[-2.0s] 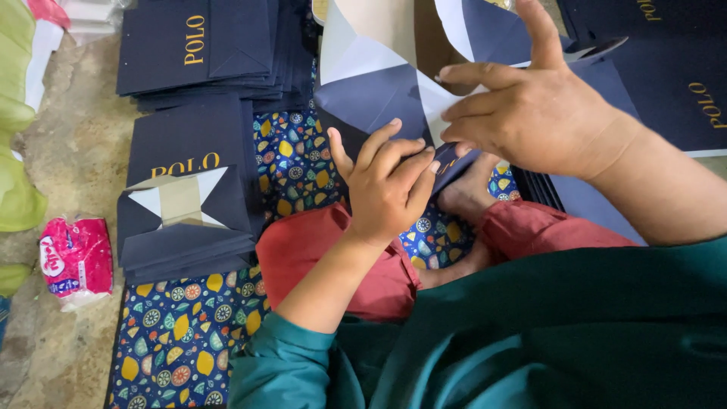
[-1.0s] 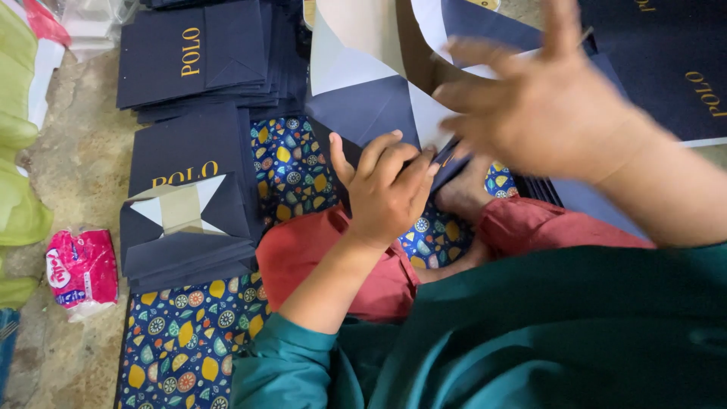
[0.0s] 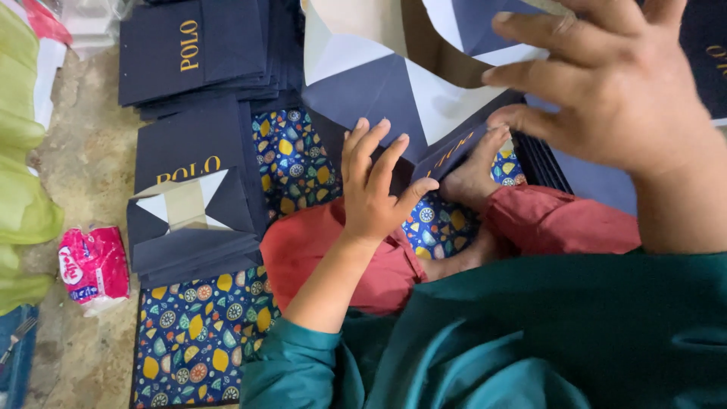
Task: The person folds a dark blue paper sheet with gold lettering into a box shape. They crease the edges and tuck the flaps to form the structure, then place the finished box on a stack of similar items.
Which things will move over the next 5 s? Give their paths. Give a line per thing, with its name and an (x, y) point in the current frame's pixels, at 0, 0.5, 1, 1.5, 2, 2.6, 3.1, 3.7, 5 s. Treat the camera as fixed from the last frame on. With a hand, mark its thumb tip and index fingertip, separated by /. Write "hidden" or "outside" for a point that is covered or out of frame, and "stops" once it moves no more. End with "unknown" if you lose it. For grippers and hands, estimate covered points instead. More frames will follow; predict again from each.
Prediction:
navy POLO paper bag: (415, 85) (425, 91) (423, 92) (359, 71) (398, 84) (391, 90) (389, 89) (397, 87) (373, 94)
left hand: (435, 182)/(405, 141) (432, 181)/(414, 153) (321, 134)/(322, 118) (383, 183)/(375, 161) (378, 98)/(392, 73) (378, 109)/(400, 85) (401, 124)/(400, 107) (395, 119)/(386, 129) (266, 92)/(228, 59)
right hand: (494, 108)/(497, 68) (414, 158)/(437, 156) (406, 229)/(475, 166) (430, 119)/(436, 100) (497, 128)/(510, 96) (441, 136)/(437, 115) (444, 141)/(433, 140) (425, 180)/(467, 91) (455, 133)/(473, 83)

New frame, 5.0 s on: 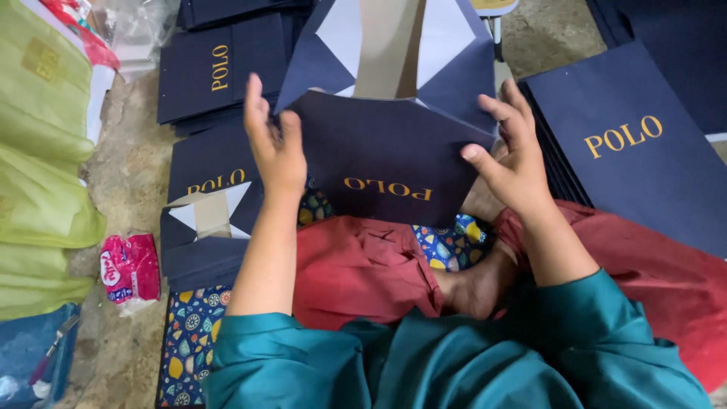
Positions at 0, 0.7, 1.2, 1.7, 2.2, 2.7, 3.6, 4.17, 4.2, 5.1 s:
navy POLO paper bag: (386, 114) (367, 99) (419, 106) (464, 88) (441, 135) (416, 123) (423, 134) stops
left hand: (286, 114)/(253, 84) (430, 170)/(334, 147) (404, 152)/(352, 119) (409, 113)/(398, 76) (379, 174)/(393, 158) (352, 165)/(362, 133) (376, 174)/(356, 136) (371, 176)/(368, 140) (371, 176)/(367, 141) (366, 181)/(373, 146)
right hand: (467, 150)/(485, 101) (484, 42)/(472, 29) (468, 156)/(492, 100) (445, 157)/(496, 131) (439, 261)/(438, 255) (460, 174)/(478, 141) (478, 182)/(481, 164) (485, 172)/(489, 135) (485, 174)/(486, 139) (481, 165)/(475, 131)

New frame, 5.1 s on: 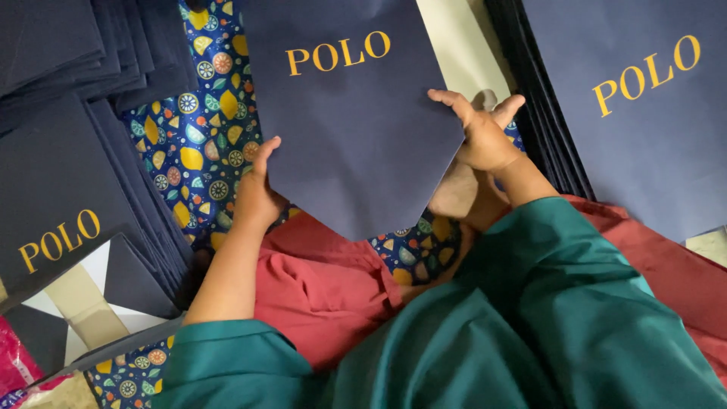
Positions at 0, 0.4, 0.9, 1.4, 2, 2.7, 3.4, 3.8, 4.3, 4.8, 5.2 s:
navy POLO paper bag: (354, 108) (353, 108) (356, 110) (348, 110) (347, 103) (352, 107) (347, 111) (346, 112) (342, 111) (340, 113) (347, 98)
left hand: (283, 190)/(278, 138) (278, 193)/(278, 131) (289, 184)/(285, 128) (310, 184)/(264, 117) (296, 175)/(281, 126) (296, 174)/(303, 149) (304, 162)/(296, 140) (292, 142)/(286, 149) (296, 180)/(296, 163) (304, 166)/(300, 150) (298, 133)/(283, 146)
right hand: (441, 143)/(429, 94) (439, 144)/(423, 102) (448, 139)/(430, 106) (448, 145)/(424, 71) (440, 126)/(422, 101) (447, 124)/(434, 109) (432, 123)/(422, 106) (420, 109)/(437, 113) (425, 127)/(421, 108) (423, 126)/(411, 116) (414, 103)/(422, 94)

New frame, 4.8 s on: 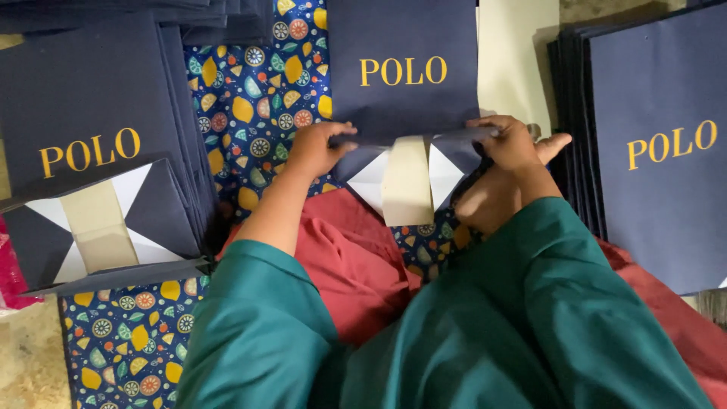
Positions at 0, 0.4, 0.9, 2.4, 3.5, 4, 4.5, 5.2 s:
navy POLO paper bag: (406, 105) (410, 94) (407, 111) (409, 104) (400, 95) (396, 104) (380, 114) (384, 118)
left hand: (357, 146)/(357, 130) (357, 114)/(337, 122) (344, 164)/(372, 148) (350, 130)/(335, 140) (345, 130)/(333, 119) (352, 124)/(341, 111) (355, 122)/(341, 126) (356, 122)/(349, 119)
right hand: (477, 138)/(469, 125) (469, 116)/(476, 110) (481, 151)/(478, 139) (434, 133)/(438, 105) (404, 68)/(410, 52) (369, 86)/(369, 74) (387, 79)/(388, 96) (374, 103)/(376, 101)

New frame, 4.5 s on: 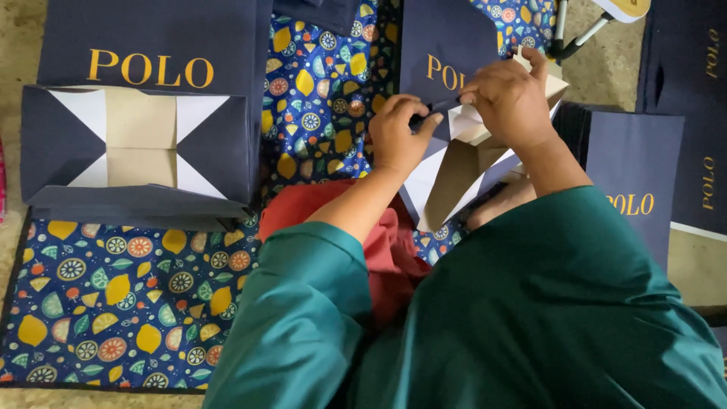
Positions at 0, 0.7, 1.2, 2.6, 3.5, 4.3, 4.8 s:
navy POLO paper bag: (460, 114) (466, 117) (482, 122) (524, 150) (526, 160) (531, 148) (529, 153)
left hand: (439, 114)/(425, 114) (445, 113)/(434, 110) (459, 112)/(462, 102) (567, 199)/(575, 196) (565, 207)/(562, 195) (531, 196)/(506, 186) (505, 186)/(501, 185)
right hand: (471, 88)/(468, 102) (460, 102)/(461, 102) (522, 103)/(532, 101) (584, 204)/(582, 188) (582, 193)/(586, 203) (572, 155)/(571, 164) (560, 146)/(560, 165)

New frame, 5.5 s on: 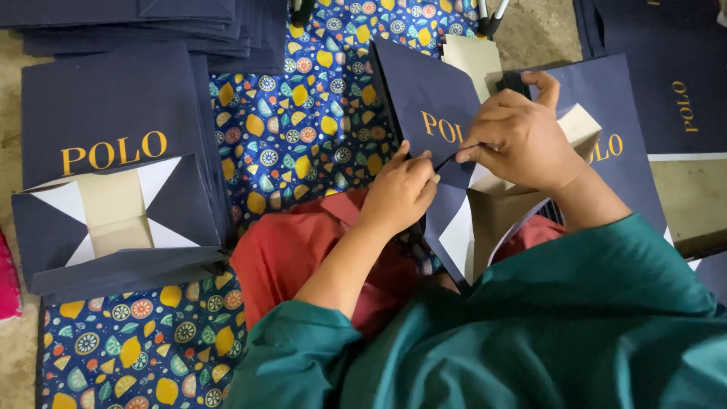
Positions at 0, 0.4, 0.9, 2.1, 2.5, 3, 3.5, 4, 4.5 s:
navy POLO paper bag: (460, 153) (456, 156) (432, 141) (424, 159) (423, 121) (375, 125) (380, 130) (374, 127) (368, 123)
left hand: (434, 175)/(420, 181) (422, 169)/(430, 133) (371, 154)/(375, 141) (335, 141)/(325, 146) (338, 157)/(323, 145) (327, 150)/(304, 142) (343, 149)/(336, 118) (388, 160)/(388, 138) (388, 157)/(384, 132)
right hand: (451, 154)/(469, 148) (442, 145)/(461, 145) (443, 103)/(439, 82) (516, 135)/(517, 124) (504, 153)/(510, 126) (438, 153)/(441, 146) (432, 150)/(442, 128) (406, 153)/(412, 130) (423, 158)/(429, 158)

